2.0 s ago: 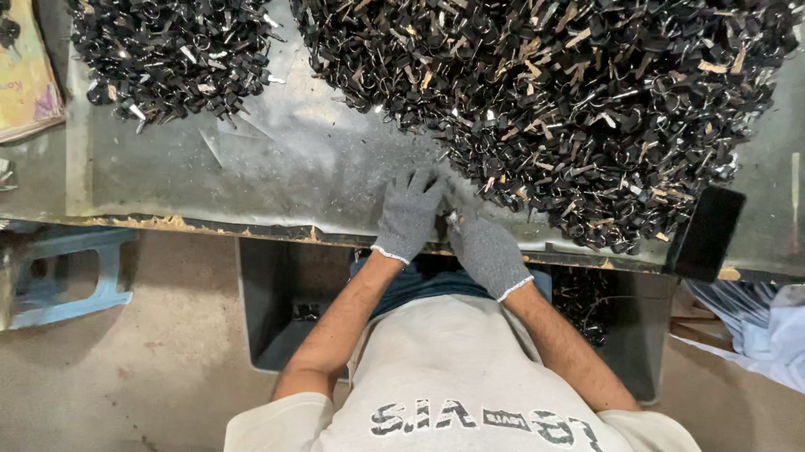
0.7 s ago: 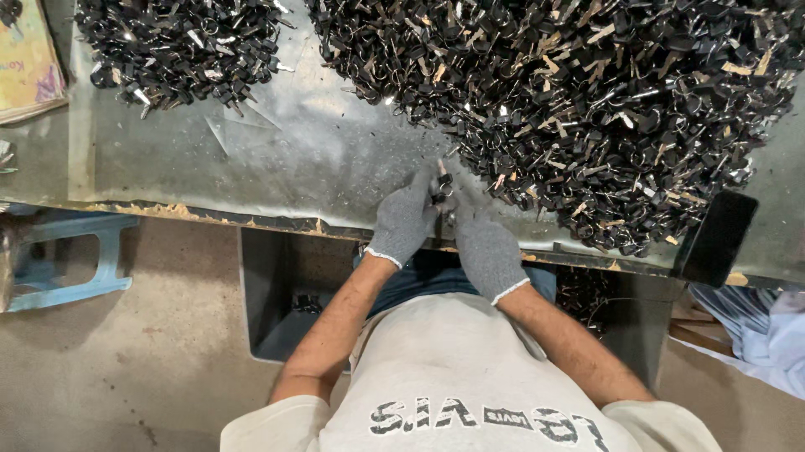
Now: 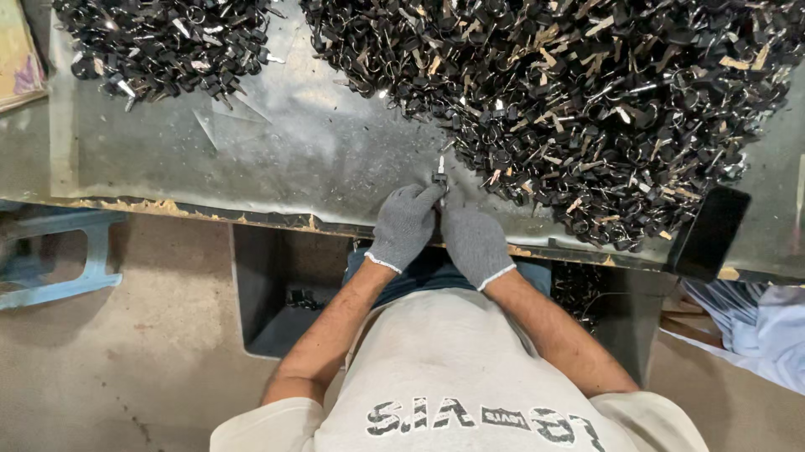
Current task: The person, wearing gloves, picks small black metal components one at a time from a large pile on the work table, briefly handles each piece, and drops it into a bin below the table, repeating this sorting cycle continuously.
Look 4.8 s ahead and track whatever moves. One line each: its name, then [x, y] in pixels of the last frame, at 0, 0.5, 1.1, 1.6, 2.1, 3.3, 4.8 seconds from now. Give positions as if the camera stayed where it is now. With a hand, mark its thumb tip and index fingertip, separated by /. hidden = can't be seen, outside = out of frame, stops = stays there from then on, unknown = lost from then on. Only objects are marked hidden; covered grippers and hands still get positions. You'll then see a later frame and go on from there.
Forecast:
black-headed keys on a ring: [440, 180] [446, 191] [440, 189] [439, 189] [437, 187] [445, 198] hidden
small metal tool: hidden hidden [459, 206] [463, 202] [452, 193] [458, 206] [473, 195]
left hand: [427, 209]/[437, 190] [431, 211]/[427, 206] [435, 217]/[433, 199] [432, 197]/[428, 182] [433, 203]/[429, 180] [433, 209]/[429, 197] [401, 411]/[433, 369]
right hand: [455, 215]/[461, 195] [461, 226]/[465, 213] [461, 223]/[473, 186] [465, 220]/[471, 185] [453, 209]/[459, 171] [464, 226]/[471, 206] [467, 214]/[474, 206]

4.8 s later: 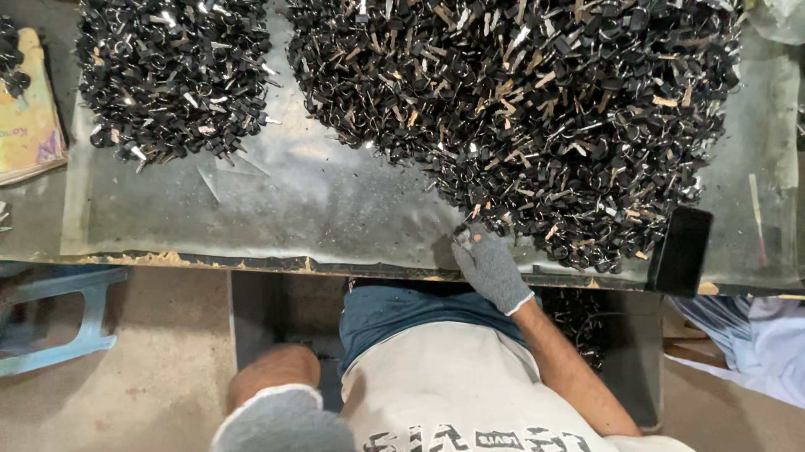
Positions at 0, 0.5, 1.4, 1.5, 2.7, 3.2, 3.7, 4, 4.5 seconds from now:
black-headed keys on a ring: hidden hidden hidden hidden [420, 188] [429, 204] [437, 219] stops
left hand: [399, 436]/[427, 391] outside/[380, 425] [403, 366]/[416, 334] [424, 227]/[424, 202] [427, 191]/[426, 173] [450, 216]/[446, 204] [424, 238]/[429, 219] [422, 236]/[424, 219] [418, 237]/[422, 222]
right hand: [456, 249]/[462, 241] [456, 247]/[460, 244] [457, 246]/[468, 236] [457, 246]/[468, 236] [451, 254]/[463, 237] [440, 267]/[455, 265] [443, 244]/[455, 226] [443, 245]/[451, 233] [441, 247]/[448, 231]

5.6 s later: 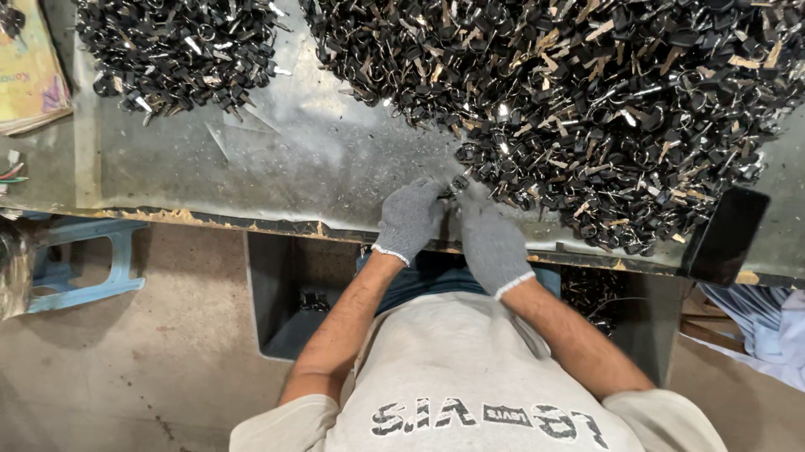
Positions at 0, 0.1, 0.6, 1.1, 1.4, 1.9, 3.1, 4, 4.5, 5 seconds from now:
right hand: [472, 220]/[471, 197] [471, 222]/[478, 194] [469, 208]/[475, 171] [454, 220]/[460, 205] [460, 215]/[466, 207] [461, 223]/[465, 209] [469, 212]/[482, 192] [457, 207]/[465, 196] [463, 204]/[466, 190] [459, 214]/[454, 177]

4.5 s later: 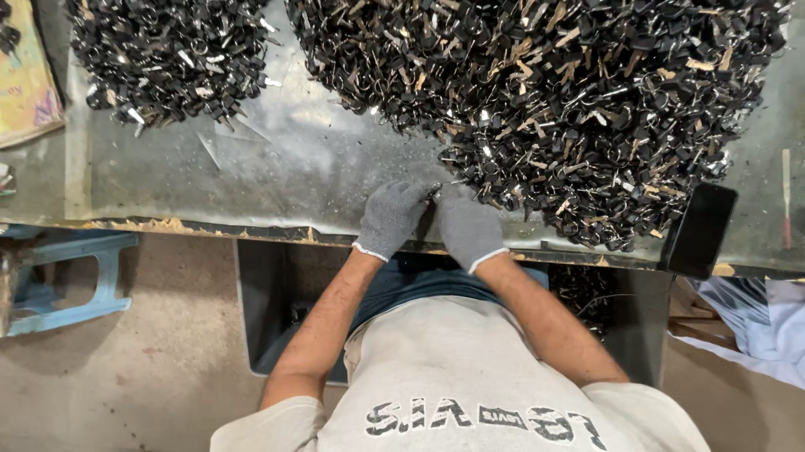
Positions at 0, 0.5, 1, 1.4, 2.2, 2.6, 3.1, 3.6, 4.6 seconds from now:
black-headed keys on a ring: [434, 193] [427, 196] [432, 196] [421, 192] [426, 192] [377, 252] hidden hidden hidden
left hand: [424, 204]/[429, 187] [424, 210]/[422, 201] [426, 211]/[423, 201] [417, 210]/[417, 204] [420, 212]/[417, 207] [378, 218]/[372, 217] [456, 201]/[459, 189] [421, 210]/[428, 190] [448, 193]/[434, 167]
right hand: [451, 209]/[453, 195] [447, 217]/[441, 181] [447, 216]/[443, 173] [448, 215]/[452, 186] [447, 213]/[446, 180] [451, 237]/[458, 223] [453, 237]/[461, 219] [443, 225]/[452, 201] [459, 236]/[461, 225]

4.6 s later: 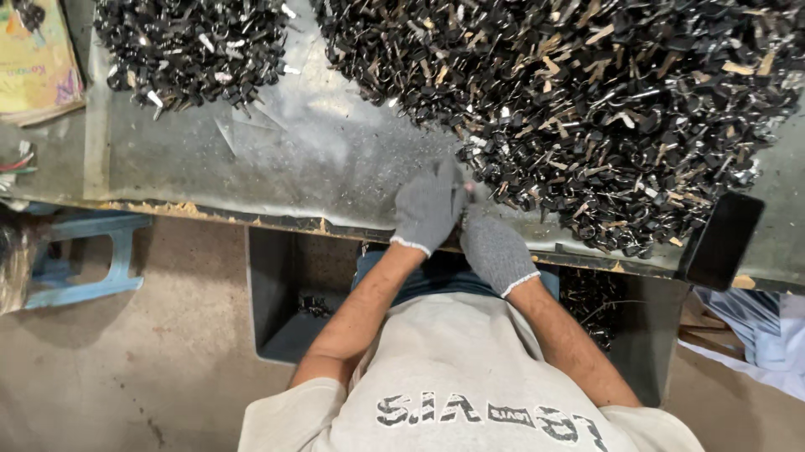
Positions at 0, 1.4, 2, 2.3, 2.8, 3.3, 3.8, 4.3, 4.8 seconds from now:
small metal tool: hidden hidden hidden hidden [456, 193] [458, 206] stops
left hand: [462, 190]/[449, 163] [434, 207]/[440, 188] [433, 207]/[441, 194] [434, 206]/[436, 177] [434, 205]/[436, 187] [433, 203]/[439, 185] [436, 207]/[443, 188] [436, 204]/[447, 185] [439, 212]/[433, 207]
right hand: [470, 233]/[473, 223] [451, 215]/[464, 193] [461, 205]/[460, 176] [460, 220]/[460, 185] [449, 208]/[454, 204] [462, 216]/[468, 191] [463, 212]/[467, 196] [456, 224]/[469, 192] [468, 223]/[475, 210]

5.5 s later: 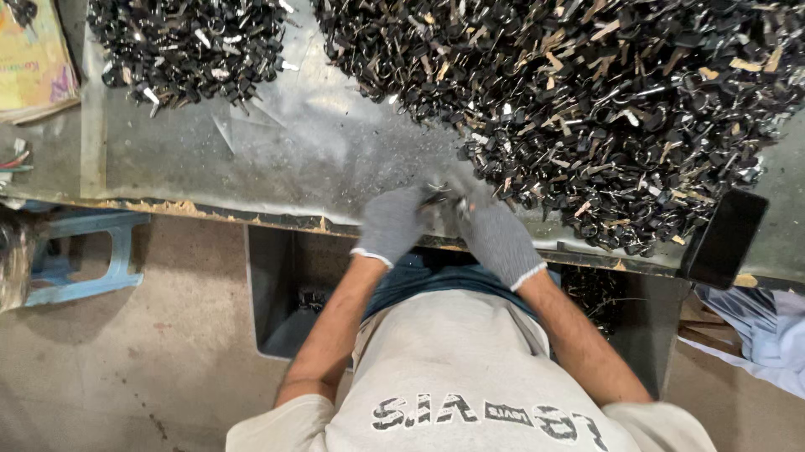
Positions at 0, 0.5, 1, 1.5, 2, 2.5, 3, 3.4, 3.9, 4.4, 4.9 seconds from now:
black-headed keys on a ring: hidden [463, 143] [461, 162] [459, 179] [457, 177] [457, 183] [452, 184] [458, 178] [453, 182] [446, 198] [451, 198]
small metal tool: [463, 206] [460, 212] [461, 205] [462, 199] [465, 197] [468, 196] [465, 191] [464, 187] [456, 196] [456, 214] [449, 210]
left hand: [426, 213]/[421, 199] [473, 143]/[464, 127] [484, 185]/[482, 172] [444, 200]/[443, 187] [439, 196]/[446, 174] [442, 199]/[447, 178] [441, 198]/[445, 186] [440, 201]/[446, 172] [436, 205]/[441, 183] [436, 203]/[434, 193] [437, 207]/[445, 192]
right hand: [463, 214]/[473, 197] [461, 228]/[470, 208] [459, 232]/[460, 218] [461, 213]/[471, 194] [464, 209]/[466, 195] [465, 212]/[475, 203] [466, 205]/[472, 188] [465, 204]/[473, 199] [450, 214]/[455, 211] [468, 224]/[472, 210] [454, 222]/[465, 202]

